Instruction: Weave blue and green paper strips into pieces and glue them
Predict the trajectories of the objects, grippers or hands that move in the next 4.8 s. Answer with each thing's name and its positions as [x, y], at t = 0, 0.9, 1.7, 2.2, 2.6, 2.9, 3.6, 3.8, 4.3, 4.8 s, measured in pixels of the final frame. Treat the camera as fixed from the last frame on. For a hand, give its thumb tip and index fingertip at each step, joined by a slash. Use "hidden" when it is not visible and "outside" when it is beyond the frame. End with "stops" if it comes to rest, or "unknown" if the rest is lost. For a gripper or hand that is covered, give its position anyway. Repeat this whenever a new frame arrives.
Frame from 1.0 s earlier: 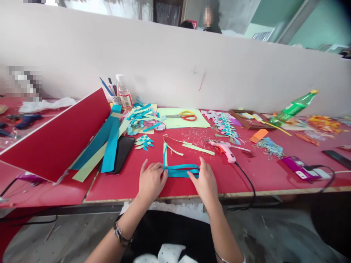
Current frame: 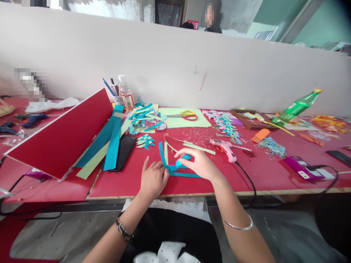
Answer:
left hand: [167, 169]/[167, 175] [168, 165]/[166, 171] [169, 167]/[165, 171] [174, 165]/[168, 167] [168, 162]/[164, 168] [168, 160]/[162, 169] [166, 160]/[161, 171] stops
right hand: [181, 159]/[176, 158] [186, 168]/[184, 163] [176, 157]/[170, 154] [166, 155]/[160, 153] [170, 150]/[163, 148] [182, 150]/[175, 150] [180, 167]/[175, 165] [180, 167]/[175, 166] [180, 167]/[175, 167] [191, 151]/[187, 147]

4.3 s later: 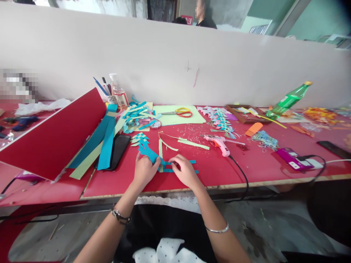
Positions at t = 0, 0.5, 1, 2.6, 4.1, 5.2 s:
pale green paper strip: [169, 148] [169, 148] hidden [169, 172] [171, 175] [169, 179]
right hand: [174, 164]/[168, 164] [184, 147]/[180, 144] [158, 133]/[154, 130] [197, 164]/[185, 157] [174, 172]/[170, 176] [172, 180]/[163, 177]

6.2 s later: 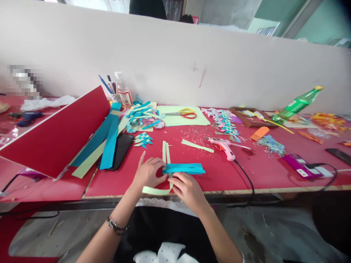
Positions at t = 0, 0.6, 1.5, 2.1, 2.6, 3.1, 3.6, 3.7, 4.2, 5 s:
left hand: [166, 173]/[166, 169] [167, 173]/[166, 169] [168, 172]/[168, 168] [166, 166]/[170, 164] [171, 172]/[171, 166] [171, 171]/[173, 166] [170, 176]/[173, 164] [169, 176]/[173, 163] [170, 175]/[173, 167] [169, 172]/[174, 168]

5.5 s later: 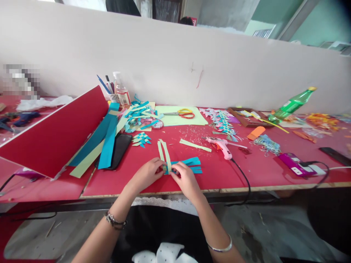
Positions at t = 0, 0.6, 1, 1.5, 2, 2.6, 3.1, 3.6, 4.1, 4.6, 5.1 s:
pale green paper strip: [167, 159] [168, 158] [169, 157] [166, 159] [171, 152] stops
left hand: [163, 171]/[168, 167] [168, 169]/[167, 168] [167, 170]/[170, 160] [167, 170]/[167, 163] [165, 170]/[170, 154] [165, 170]/[168, 161] [162, 162]/[167, 159] [140, 163]/[143, 158] [165, 175]/[164, 168] [164, 172]/[165, 164] [164, 172]/[167, 165]
right hand: [172, 172]/[170, 172] [187, 163]/[183, 156] [176, 159]/[174, 155] [170, 158]/[167, 159] [167, 162]/[167, 160] [170, 160]/[169, 159] [172, 159]/[171, 161] [172, 159]/[171, 161] [172, 165]/[168, 158] [172, 175]/[172, 167] [171, 173]/[170, 169]

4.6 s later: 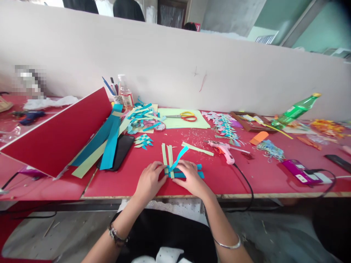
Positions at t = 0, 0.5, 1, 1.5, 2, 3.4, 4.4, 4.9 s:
left hand: [165, 174]/[166, 167] [165, 175]/[168, 167] [166, 174]/[169, 169] [166, 174]/[167, 170] [164, 174]/[167, 170] [165, 173]/[167, 173] [173, 191]/[174, 174] [174, 195]/[174, 174]
right hand: [174, 178]/[173, 170] [173, 176]/[172, 172] [172, 175]/[171, 171] [171, 175]/[170, 172] [172, 175]/[170, 170] [189, 166]/[192, 170] [193, 172]/[192, 170] [183, 165]/[183, 170]

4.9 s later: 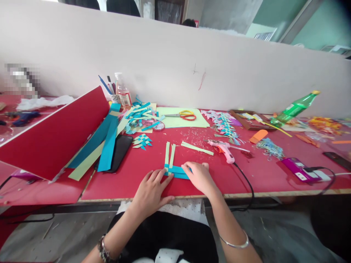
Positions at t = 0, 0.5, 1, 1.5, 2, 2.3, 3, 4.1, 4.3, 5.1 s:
left hand: [174, 197]/[174, 174] [173, 197]/[173, 175] [176, 202]/[174, 174] [178, 201]/[174, 175] [178, 200]/[175, 174] [178, 200]/[175, 174] [178, 200]/[174, 174] [177, 203]/[175, 174] [174, 194]/[174, 172] [170, 180]/[173, 166]
right hand: [183, 165]/[183, 170] [178, 165]/[180, 170] [180, 168]/[183, 171] [184, 163]/[186, 165] [185, 163]/[183, 164] [186, 164]/[183, 165] [186, 163]/[184, 164] [180, 173]/[178, 169] [180, 172]/[178, 169] [187, 170]/[185, 166]

